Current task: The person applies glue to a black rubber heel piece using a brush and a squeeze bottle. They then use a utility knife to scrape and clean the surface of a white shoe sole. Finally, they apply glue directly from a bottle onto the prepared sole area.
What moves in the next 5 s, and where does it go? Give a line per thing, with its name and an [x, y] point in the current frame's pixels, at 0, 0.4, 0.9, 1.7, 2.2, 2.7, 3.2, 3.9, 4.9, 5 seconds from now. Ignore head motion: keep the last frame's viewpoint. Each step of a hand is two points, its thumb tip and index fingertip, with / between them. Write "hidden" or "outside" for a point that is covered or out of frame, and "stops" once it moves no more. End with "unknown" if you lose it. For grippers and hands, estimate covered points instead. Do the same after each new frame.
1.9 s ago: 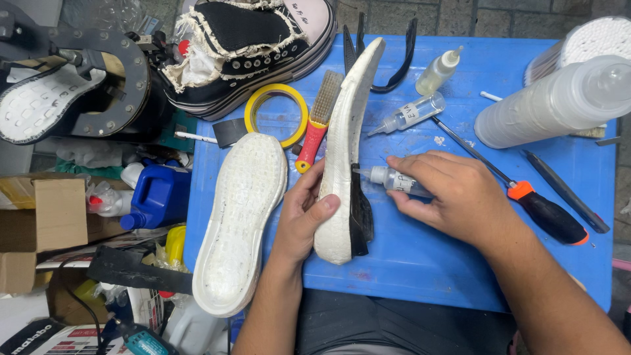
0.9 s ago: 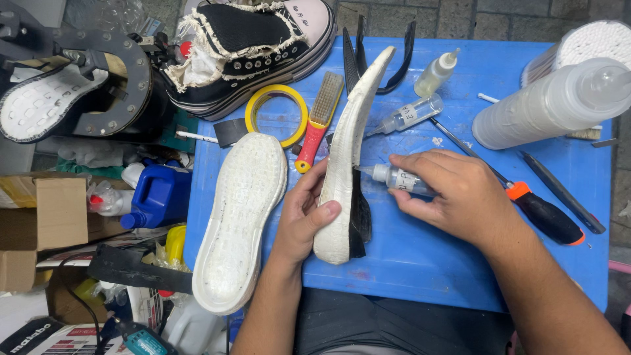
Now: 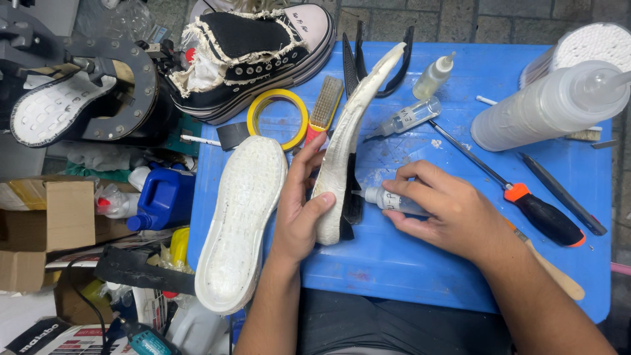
white shoe sole with black heel piece: [345, 148] [353, 147] [342, 138] [332, 131] [329, 133] [311, 153] [308, 190] [326, 233] [332, 239] [332, 240]
small clear glue bottle with white label: [394, 201] [392, 210] [396, 207] [400, 214] [393, 206] [390, 198] [389, 199] [403, 191] [401, 198] [400, 201]
left hand: [335, 196]/[321, 138] [369, 206]/[326, 129] [357, 193]/[324, 130] [354, 180]/[318, 128] [353, 180]/[316, 127] [332, 198]/[317, 160] [338, 218]/[302, 153] [351, 237]/[322, 188] [349, 234]/[320, 219] [350, 233]/[320, 220]
right hand: [390, 216]/[387, 186] [385, 223]/[381, 193] [388, 218]/[389, 192] [392, 222]/[394, 197] [384, 217]/[389, 192] [382, 209]/[388, 183] [381, 209]/[387, 183] [396, 204]/[399, 177] [391, 215]/[393, 189] [391, 216]/[393, 191]

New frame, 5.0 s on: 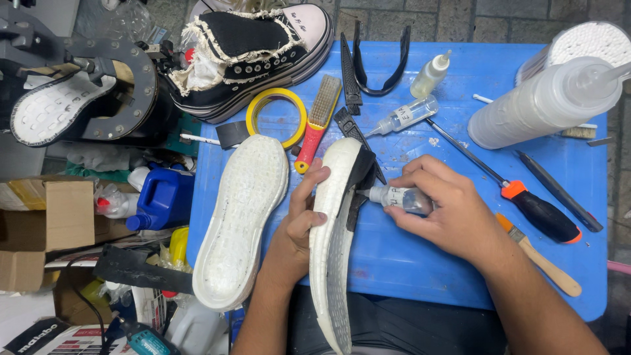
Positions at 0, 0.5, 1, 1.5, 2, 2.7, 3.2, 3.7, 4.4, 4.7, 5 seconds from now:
white shoe sole with black heel piece: [332, 237] [331, 237] [331, 237] [341, 233] [341, 232] [347, 228] [348, 229] stops
small clear glue bottle with white label: [400, 198] [402, 224] [404, 227] [401, 208] [402, 198] [419, 179] [419, 178] [418, 177] [418, 188] [418, 182] [414, 182]
left hand: [350, 231]/[320, 217] [350, 230]/[316, 218] [350, 230]/[317, 218] [349, 225]/[331, 219] [351, 225]/[333, 216] [359, 222]/[343, 204] [357, 221]/[345, 198] stops
right hand: [391, 214]/[393, 188] [393, 239]/[391, 211] [395, 243]/[393, 215] [392, 222]/[396, 195] [393, 208]/[398, 183] [408, 190]/[418, 164] [404, 187]/[417, 162] [403, 186]/[415, 161] [405, 198]/[413, 172] [404, 195]/[411, 170] [401, 193]/[409, 167]

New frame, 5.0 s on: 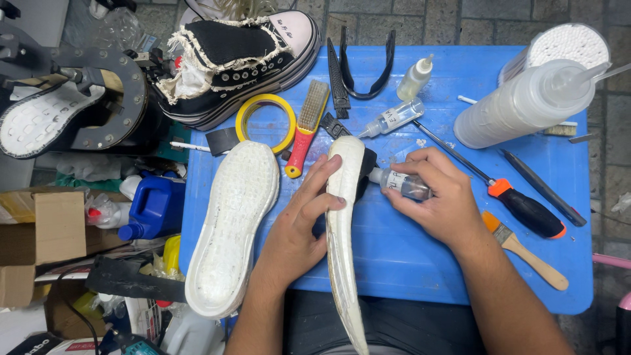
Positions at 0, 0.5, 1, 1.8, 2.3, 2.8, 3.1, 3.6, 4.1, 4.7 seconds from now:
white shoe sole with black heel piece: [340, 233] [277, 219] [283, 194] [376, 215] [382, 235] [376, 247] [385, 243] [395, 244] [389, 251] [350, 234]
small clear glue bottle with white label: [399, 182] [433, 173] [473, 185] [592, 150] [585, 154] stops
slim dark utility knife: [543, 187] [543, 187] [543, 187] [543, 187] [543, 187] [543, 187] [551, 176] [552, 234] [472, 221] [414, 187]
left hand: [348, 225]/[337, 200] [267, 156]/[314, 141] [315, 236]/[311, 188] [351, 215]/[377, 213] [361, 234]/[360, 212] [357, 240]/[352, 211] [366, 224]/[353, 196] [399, 208]/[374, 189] [390, 208]/[381, 171] [353, 186]/[360, 168]
right hand: [388, 194]/[395, 168] [430, 188]/[442, 158] [468, 202]/[512, 177] [581, 166]/outside [587, 206]/outside [559, 191]/[566, 182] [558, 196]/[567, 179] [524, 234]/[529, 214] [450, 229]/[449, 205] [417, 201]/[409, 183]

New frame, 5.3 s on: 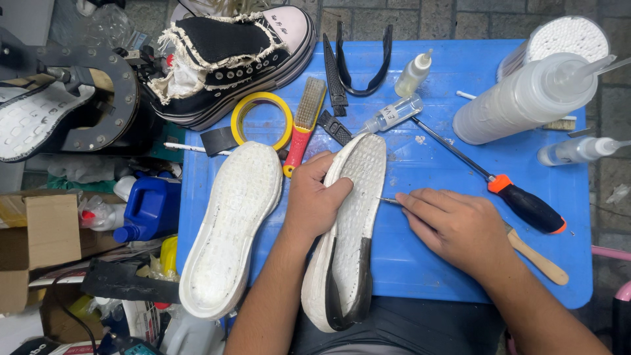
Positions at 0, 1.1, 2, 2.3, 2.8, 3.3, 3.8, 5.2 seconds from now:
white shoe sole with black heel piece: [347, 233] [354, 225] [357, 220] [353, 221] [374, 202] [382, 213] [389, 216] [388, 223]
slim dark utility knife: [404, 204] [395, 212] [395, 206] [396, 210] [432, 204] [441, 209] [442, 201] [429, 194]
left hand: [349, 181]/[355, 164] [343, 175]/[348, 148] [343, 174]/[349, 145] [342, 174]/[347, 152] [351, 171]/[344, 140] [337, 155]/[336, 139] [337, 168]/[337, 151] [369, 195]/[363, 189]
right hand: [406, 214]/[400, 198] [397, 225]/[383, 202] [387, 218]/[383, 204] [387, 218]/[387, 207] [409, 202]/[420, 160] [414, 208]/[428, 160] [418, 198]/[430, 155] [407, 198]/[409, 168]

